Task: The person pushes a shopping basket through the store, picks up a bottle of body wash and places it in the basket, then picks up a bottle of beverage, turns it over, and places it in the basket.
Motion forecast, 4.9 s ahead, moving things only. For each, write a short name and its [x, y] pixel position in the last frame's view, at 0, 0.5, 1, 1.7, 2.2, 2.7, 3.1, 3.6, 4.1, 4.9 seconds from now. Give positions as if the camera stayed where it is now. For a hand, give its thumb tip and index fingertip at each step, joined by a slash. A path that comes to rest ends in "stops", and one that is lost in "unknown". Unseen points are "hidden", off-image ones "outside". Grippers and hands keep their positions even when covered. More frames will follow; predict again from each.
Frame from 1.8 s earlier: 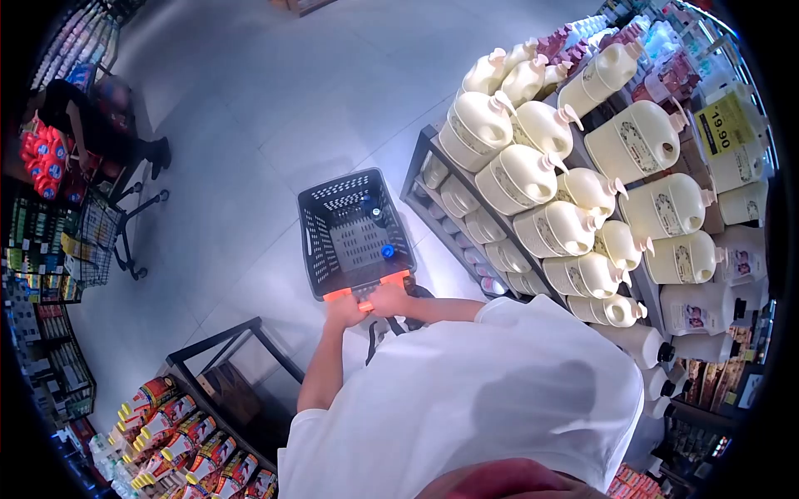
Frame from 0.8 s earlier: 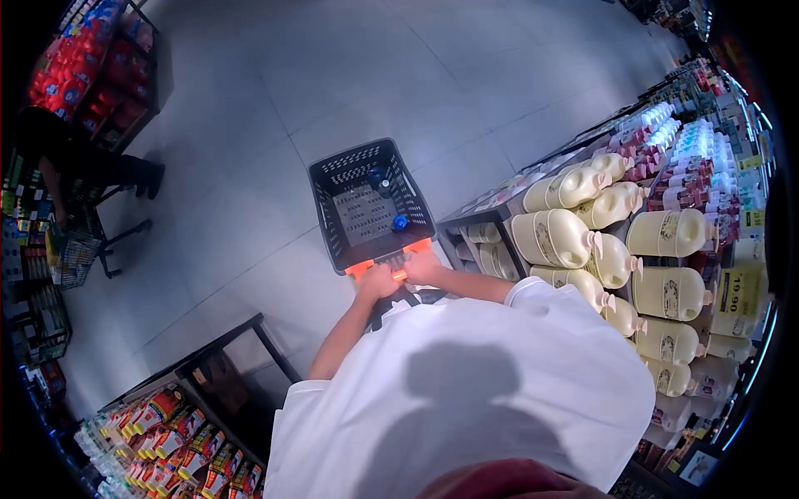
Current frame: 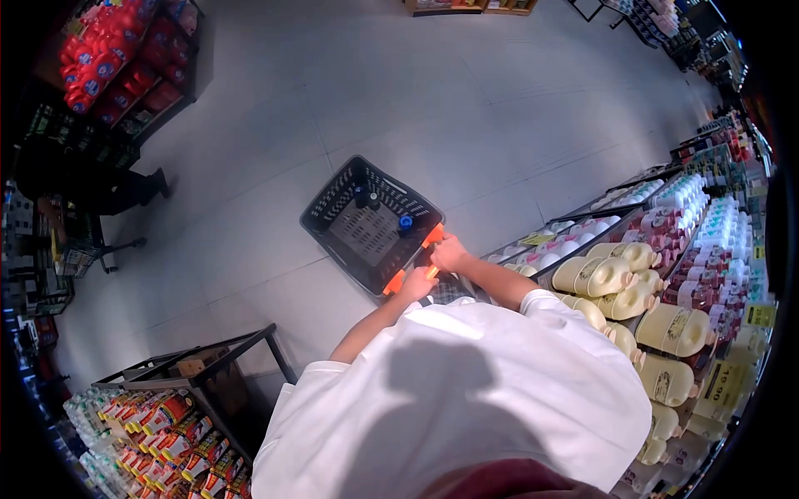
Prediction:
black shopping basket with orange handle: [371, 225] [328, 190] [286, 181] [225, 211] [179, 207] [152, 221] [145, 238] [135, 250] [116, 257] [106, 290]
left hand: [438, 281]/[433, 277] [382, 229]/[376, 229] [345, 201]/[338, 207] [276, 189]/[268, 191] unknown
right hand: [439, 262]/[442, 261] [384, 213]/[388, 212] [341, 189]/[345, 188] [281, 183]/[280, 179] [222, 186]/[219, 188] [196, 187]/[195, 188] [171, 208]/[170, 207] [153, 224]/[154, 223] [131, 239]/[133, 238] [116, 269]/[117, 267]

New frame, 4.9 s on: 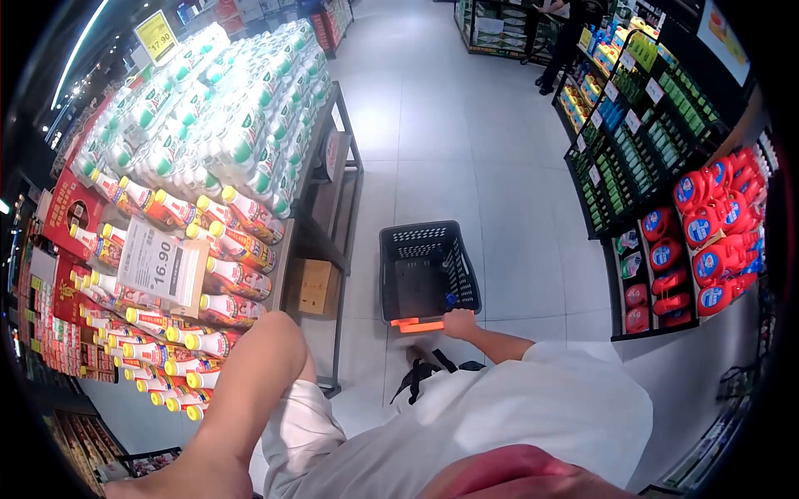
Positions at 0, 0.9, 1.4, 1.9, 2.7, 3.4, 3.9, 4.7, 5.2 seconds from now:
black shopping basket with orange handle: [428, 272] [431, 187] [432, 148] [426, 120] [433, 86] [420, 67] [402, 59] [370, 53] [351, 50]
right hand: [446, 329]/[450, 325] [430, 237]/[434, 236] [429, 188]/[432, 189] [429, 153]/[435, 156] [439, 108]/[441, 110] [437, 83]/[438, 85] [425, 70]/[427, 72] [396, 57]/[396, 58] [377, 50]/[377, 52]

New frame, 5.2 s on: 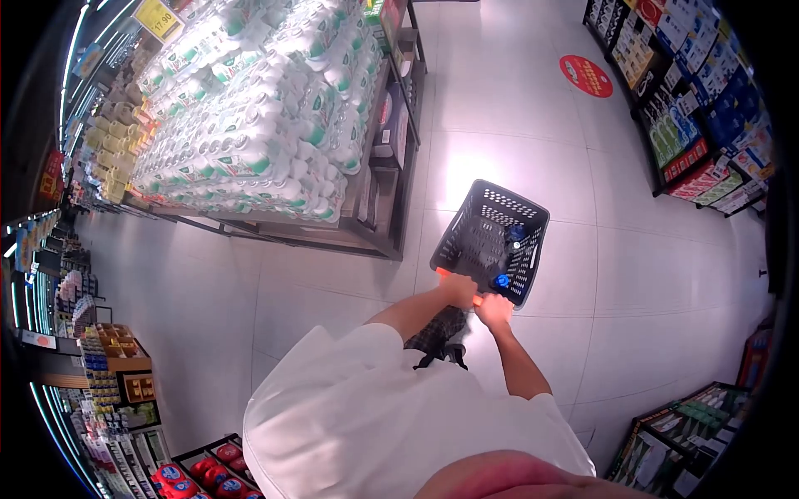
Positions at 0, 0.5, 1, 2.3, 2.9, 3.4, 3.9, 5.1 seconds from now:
black shopping basket with orange handle: [491, 242] [498, 185] [502, 145] [503, 62] [498, 40] [500, 24] [494, 15] outside
left hand: [469, 301]/[464, 296] [497, 244]/[494, 243] [512, 196]/[508, 195] [512, 89]/[508, 90] [512, 61]/[508, 63] [509, 43]/[505, 45] [506, 31]/[502, 33] outside
right hand: [479, 303]/[485, 302] [508, 248]/[514, 248] [520, 199]/[525, 199] [519, 95]/[523, 96] [518, 68]/[522, 68] [515, 44]/[518, 46] [509, 31]/[512, 33] outside

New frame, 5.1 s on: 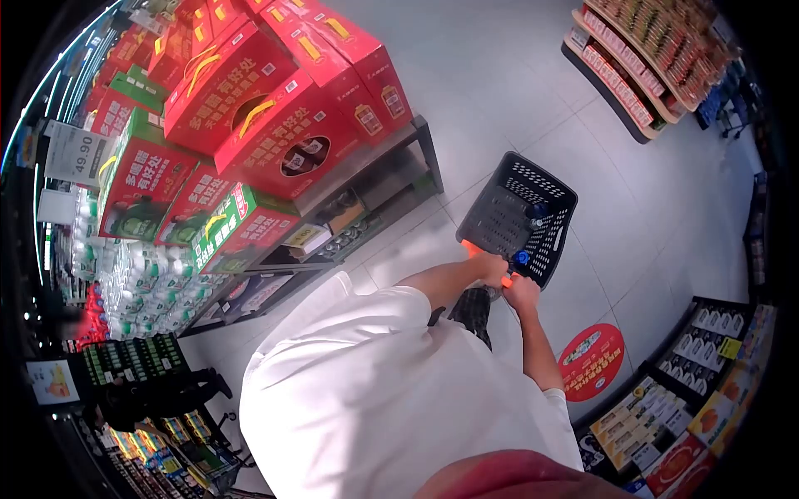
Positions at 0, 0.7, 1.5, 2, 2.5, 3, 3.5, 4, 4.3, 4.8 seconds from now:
black shopping basket with orange handle: [518, 220] [538, 139] [509, 64] [496, 30] [477, 10] outside outside outside outside outside
left hand: [498, 285]/[493, 277] [549, 199]/[540, 196] [547, 105]/[539, 106] [529, 60]/[519, 63] [506, 31]/[499, 35] [473, 4]/[468, 8] outside outside outside outside
right hand: [505, 286]/[511, 285] [554, 200]/[556, 200] [552, 109]/[555, 108] [531, 61]/[534, 62] [509, 36]/[512, 37] [479, 9]/[481, 10] outside outside outside outside

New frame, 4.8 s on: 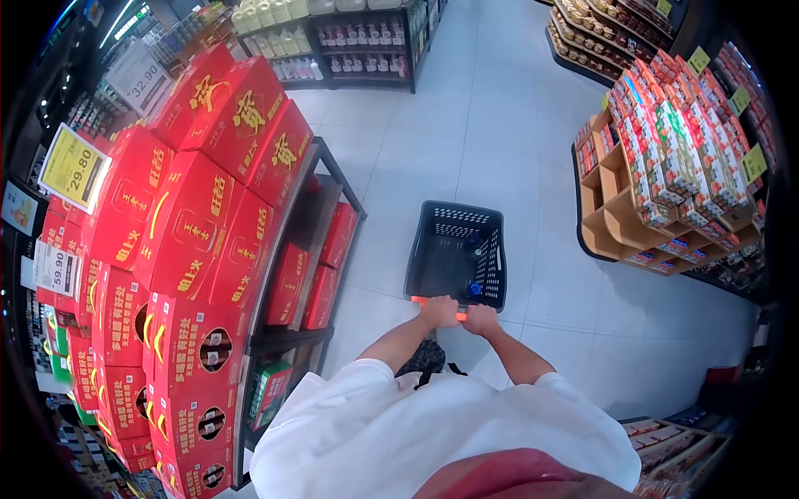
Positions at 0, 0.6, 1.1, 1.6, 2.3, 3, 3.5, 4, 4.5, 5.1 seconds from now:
black shopping basket with orange handle: [457, 256] [458, 208] [443, 170] [425, 145] [405, 119] [378, 100] [362, 92] [345, 87] [331, 86] [325, 86]
left hand: [457, 322]/[449, 313] [469, 246]/[461, 242] [470, 181]/[462, 180] [456, 140]/[446, 139] [426, 101]/[418, 102] [398, 73]/[391, 75] [381, 59]/[374, 63] [362, 51]/[357, 56] [348, 49]/[343, 53] [343, 24]/[341, 27]
right hand: [468, 320]/[471, 319] [478, 248]/[482, 248] [478, 177]/[479, 179] [463, 133]/[464, 136] [432, 102]/[434, 102] [403, 70]/[404, 71] [385, 57]/[386, 58] [366, 50]/[368, 51] [352, 46]/[353, 47] [355, 27]/[357, 31]

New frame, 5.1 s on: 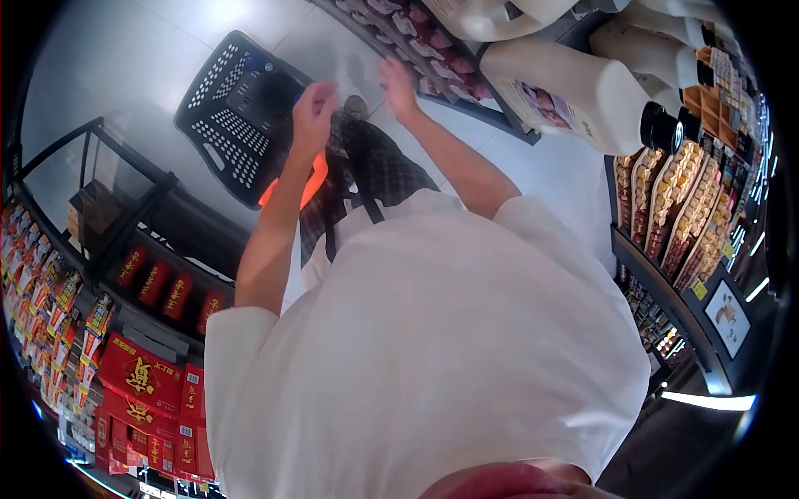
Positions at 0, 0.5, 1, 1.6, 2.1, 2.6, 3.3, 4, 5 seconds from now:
pink pump bottle of body wash: hidden [416, 23] [417, 24] [373, 41] [250, 89] [195, 127] [256, 96] [265, 85] [230, 105]
left hand: [338, 98]/[333, 83] [386, 4]/[395, 12] [396, 13]/[399, 26] [346, 68]/[350, 29] [287, 113]/[273, 79] [243, 141]/[223, 116] [268, 109]/[261, 101] [281, 98]/[277, 88] [254, 144]/[255, 139]
right hand: [382, 64]/[383, 58] [409, 25]/[430, 16] [413, 19]/[432, 24] [385, 49]/[384, 28] [195, 27]/[210, 30] [178, 119]/[168, 106] [261, 100]/[259, 91] [271, 88]/[280, 79] [268, 136]/[269, 133]

